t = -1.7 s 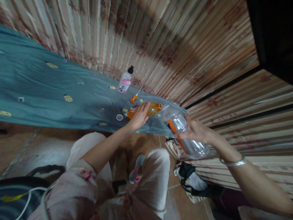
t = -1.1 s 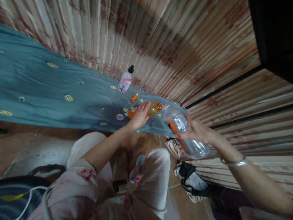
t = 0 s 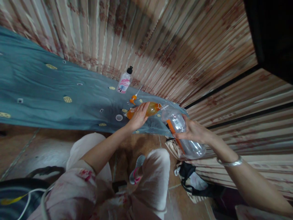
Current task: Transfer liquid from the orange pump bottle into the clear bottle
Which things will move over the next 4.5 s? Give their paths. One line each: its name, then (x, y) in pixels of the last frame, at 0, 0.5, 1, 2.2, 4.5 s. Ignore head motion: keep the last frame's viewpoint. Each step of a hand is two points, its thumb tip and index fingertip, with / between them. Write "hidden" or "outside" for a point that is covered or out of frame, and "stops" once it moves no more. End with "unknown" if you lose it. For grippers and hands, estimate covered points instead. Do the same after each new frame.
orange pump bottle: (144, 111) (143, 108) (145, 107) (142, 104) (141, 106)
large clear bottle with orange label: (184, 132) (172, 132) (163, 127) (164, 105) (163, 110)
left hand: (147, 117)/(150, 103) (145, 114)/(146, 100) (144, 114)/(146, 99) (143, 114)/(140, 93) (140, 114)/(138, 102)
right hand: (174, 135)/(176, 118) (162, 133)/(170, 116) (153, 130)/(165, 115) (156, 109)/(163, 106) unknown

